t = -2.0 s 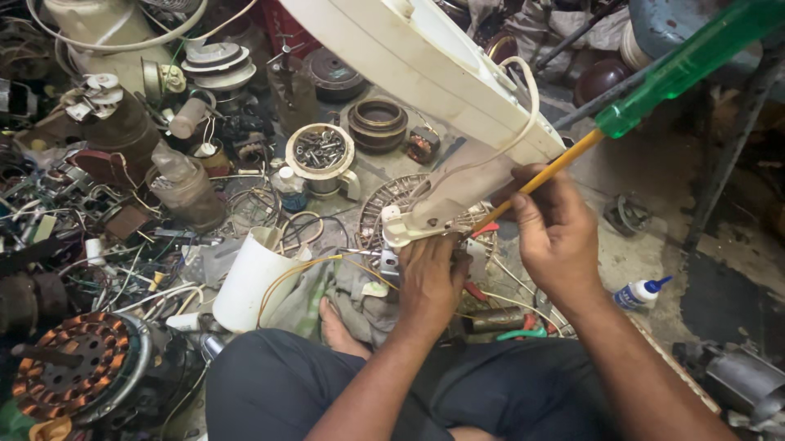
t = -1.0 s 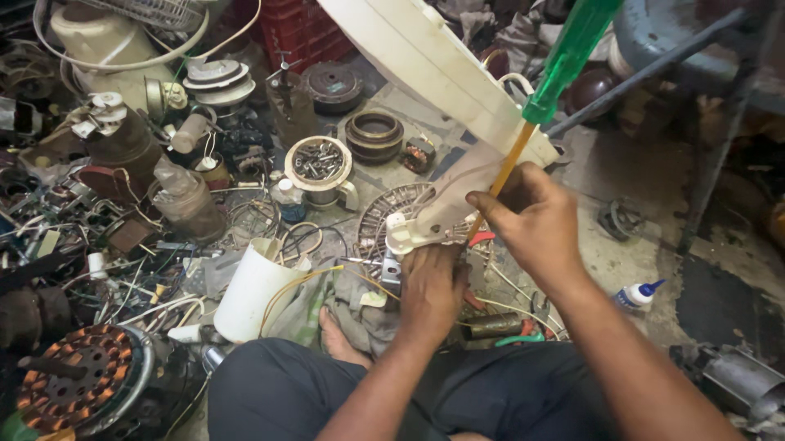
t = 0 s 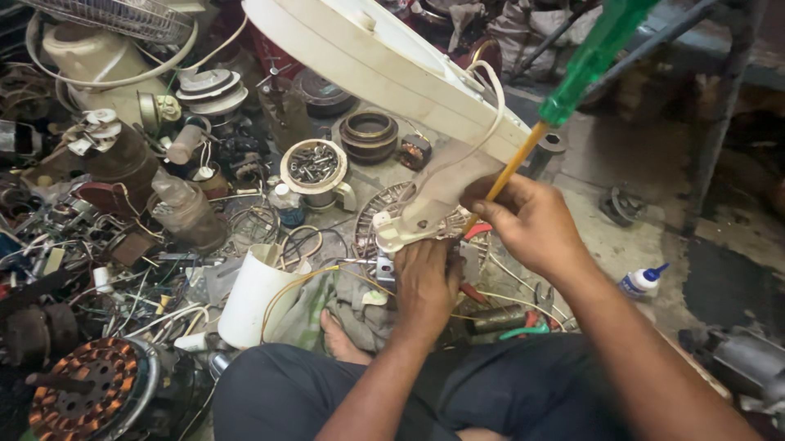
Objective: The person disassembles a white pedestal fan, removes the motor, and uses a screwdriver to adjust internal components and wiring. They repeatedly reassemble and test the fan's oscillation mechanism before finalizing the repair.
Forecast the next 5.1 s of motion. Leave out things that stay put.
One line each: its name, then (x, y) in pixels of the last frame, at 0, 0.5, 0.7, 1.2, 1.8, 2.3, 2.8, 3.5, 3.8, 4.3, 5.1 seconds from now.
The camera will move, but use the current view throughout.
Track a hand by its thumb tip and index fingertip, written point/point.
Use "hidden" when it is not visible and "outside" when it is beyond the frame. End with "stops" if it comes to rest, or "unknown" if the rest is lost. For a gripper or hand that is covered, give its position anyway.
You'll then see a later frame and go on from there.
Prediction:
green-handled screwdriver with yellow shaft: (543, 125) (524, 112) (520, 114) (494, 130) (513, 101) (515, 106) (509, 110) (502, 119) (493, 120) (632, 103) (411, 396)
white fan body with exposed motor: (448, 141) (456, 140) (454, 147) (462, 152) (450, 130) (451, 140) (452, 141) (457, 141) (454, 146) (458, 160) (460, 159)
left hand: (461, 266)/(451, 241) (465, 263)/(456, 237) (465, 265)/(455, 240) (465, 256)/(457, 240) (464, 243)/(459, 237) (471, 257)/(458, 238) (470, 260)/(458, 245) (466, 259)/(456, 240) (465, 259)/(455, 241) (468, 265)/(458, 242) (421, 248)/(390, 214)
right hand: (474, 208)/(470, 191) (469, 206)/(474, 189) (471, 211)/(474, 194) (463, 216)/(473, 207) outside (488, 57)/outside (502, 67)/outside (523, 54)/outside (542, 63)/(550, 14) (606, 82)/(657, 8) (436, 289)/(451, 235)

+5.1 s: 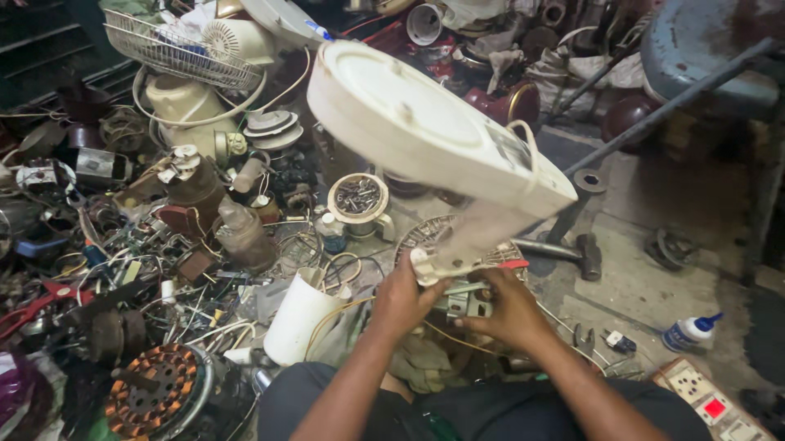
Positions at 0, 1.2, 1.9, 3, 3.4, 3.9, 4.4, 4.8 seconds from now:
white fan body with exposed motor: (485, 198) (434, 213) (405, 229) (417, 224) (431, 228) (468, 230) (450, 228) (452, 223)
left hand: (445, 284)/(416, 250) (415, 260)/(435, 260) (417, 274)/(446, 277) (433, 281)/(459, 284) (448, 290)/(470, 288) (455, 275)/(425, 256) (433, 284)/(431, 260) (433, 288)/(424, 263)
right hand: (459, 326)/(476, 272) (565, 244)/(548, 237) (509, 391)/(512, 365) (432, 393)/(466, 337) (421, 362)/(487, 306) (500, 349)/(536, 308) (467, 332)/(515, 299) (482, 350)/(518, 296)

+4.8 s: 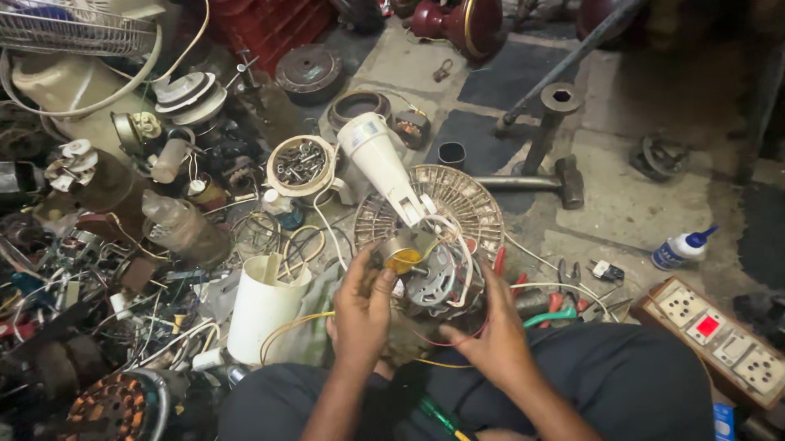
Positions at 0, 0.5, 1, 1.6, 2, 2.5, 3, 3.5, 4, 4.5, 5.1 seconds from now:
white fan body with exposed motor: (402, 196) (416, 205) (414, 198) (407, 198) (408, 195) (415, 188) (429, 191) (414, 188) stops
left hand: (389, 274)/(378, 246) (409, 263)/(396, 236) (413, 256)/(401, 227) (409, 256)/(397, 226) (433, 253)/(428, 215) (485, 279)/(485, 247) (492, 269)/(488, 257) (458, 259)/(455, 250) (443, 263)/(439, 254) (450, 265)/(445, 250) (451, 267)/(445, 256)
right hand: (453, 328)/(485, 265) (504, 254)/(494, 234) (492, 256)/(496, 233) (480, 252)/(471, 229) (478, 249)/(472, 230) (495, 241)/(488, 226) (521, 237)/(528, 206) (494, 235)/(495, 202) (506, 232)/(483, 222) (512, 231)/(490, 218) (512, 237)/(510, 225)

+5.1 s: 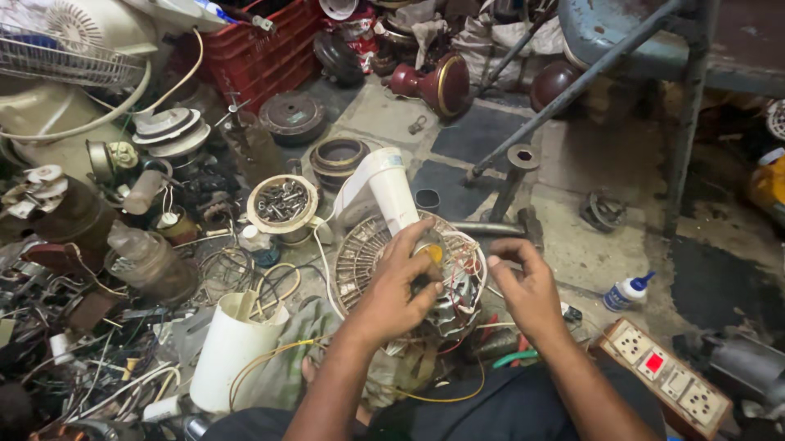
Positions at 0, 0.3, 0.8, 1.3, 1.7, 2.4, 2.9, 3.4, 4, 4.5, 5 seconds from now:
white fan body with exposed motor: (401, 214) (401, 214) (401, 215) (399, 214) (399, 213) (407, 211) (409, 212) (403, 213) (406, 219) (410, 218) (424, 231)
left hand: (437, 290)/(432, 280) (438, 292)/(433, 281) (434, 292)/(429, 283) (433, 292)/(427, 284) (431, 294)/(424, 288) (434, 300)/(429, 289) (440, 295)/(441, 276) (448, 285)/(442, 277) (452, 290)/(467, 265) (450, 313)/(463, 290) (450, 325)/(470, 304)
right hand: (491, 263)/(489, 252) (477, 261)/(474, 262) (484, 262)/(486, 259) (480, 274)/(476, 256) (475, 270)/(470, 255) (490, 244)/(472, 243) (497, 234)/(471, 228) (469, 311)/(476, 288) (469, 300)/(474, 293) (481, 297)/(488, 303) (518, 301)/(509, 304)

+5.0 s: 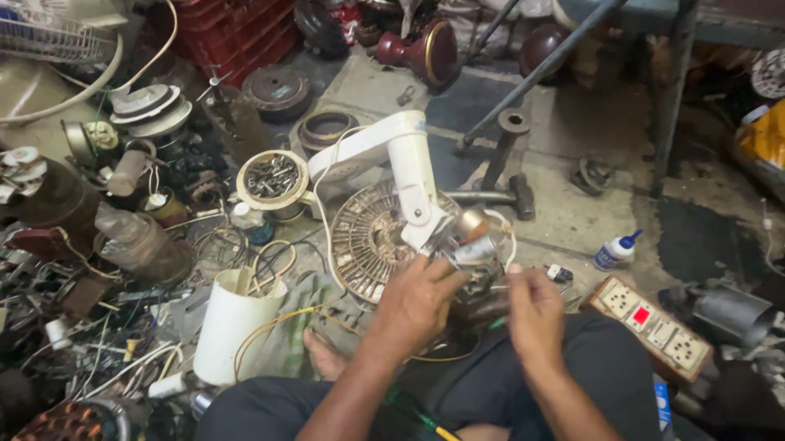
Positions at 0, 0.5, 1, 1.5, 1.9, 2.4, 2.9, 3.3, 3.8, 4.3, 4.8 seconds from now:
left hand: (446, 292)/(465, 271) (452, 285)/(464, 267) (453, 274)/(470, 254) (458, 281)/(470, 262) (466, 276)/(480, 256) (480, 272)/(482, 262) (478, 271)/(482, 259) (482, 267)/(482, 254) (481, 241)/(472, 238) (490, 241)/(485, 241) (495, 247)/(494, 243)
right hand: (512, 269)/(503, 272) (521, 248)/(496, 246) (702, 275)/(700, 260) (499, 282)/(506, 270) (491, 272)/(499, 257) (499, 273)/(505, 264) (501, 271)/(502, 265) (500, 261)/(503, 254) (488, 239)/(491, 230) (505, 249)/(511, 242) (521, 249)/(523, 241)

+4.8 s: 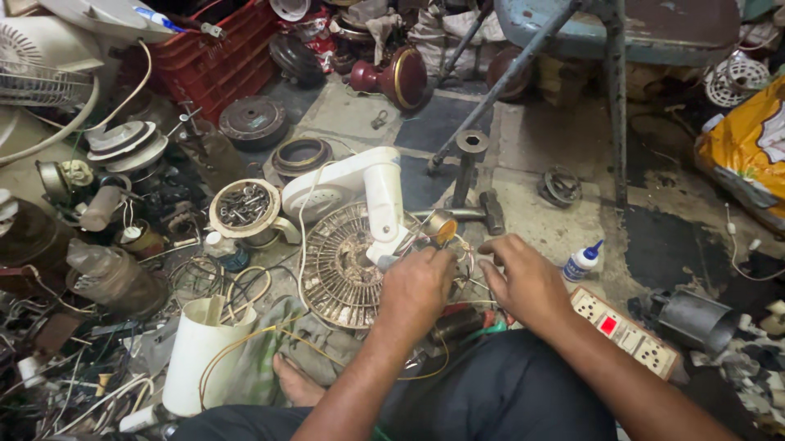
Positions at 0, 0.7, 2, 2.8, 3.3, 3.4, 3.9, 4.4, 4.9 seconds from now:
white fan body with exposed motor: (386, 218) (382, 218) (386, 227) (380, 211) (332, 119) (333, 142) (307, 181) (278, 199) (338, 182)
left hand: (451, 264)/(450, 259) (452, 271)/(455, 264) (364, 230)/(352, 219) (399, 216)/(364, 208) (357, 118)/(353, 126) (347, 121)/(356, 130) (330, 152)/(351, 148) (366, 221)/(360, 210) (314, 209)/(281, 132)
right hand: (481, 263)/(482, 255) (475, 257)/(475, 267) (489, 286)/(485, 272) (420, 301)/(443, 275) (464, 220)/(497, 135) (475, 192)/(499, 90) (429, 127)/outside (390, 118)/outside (458, 105)/outside

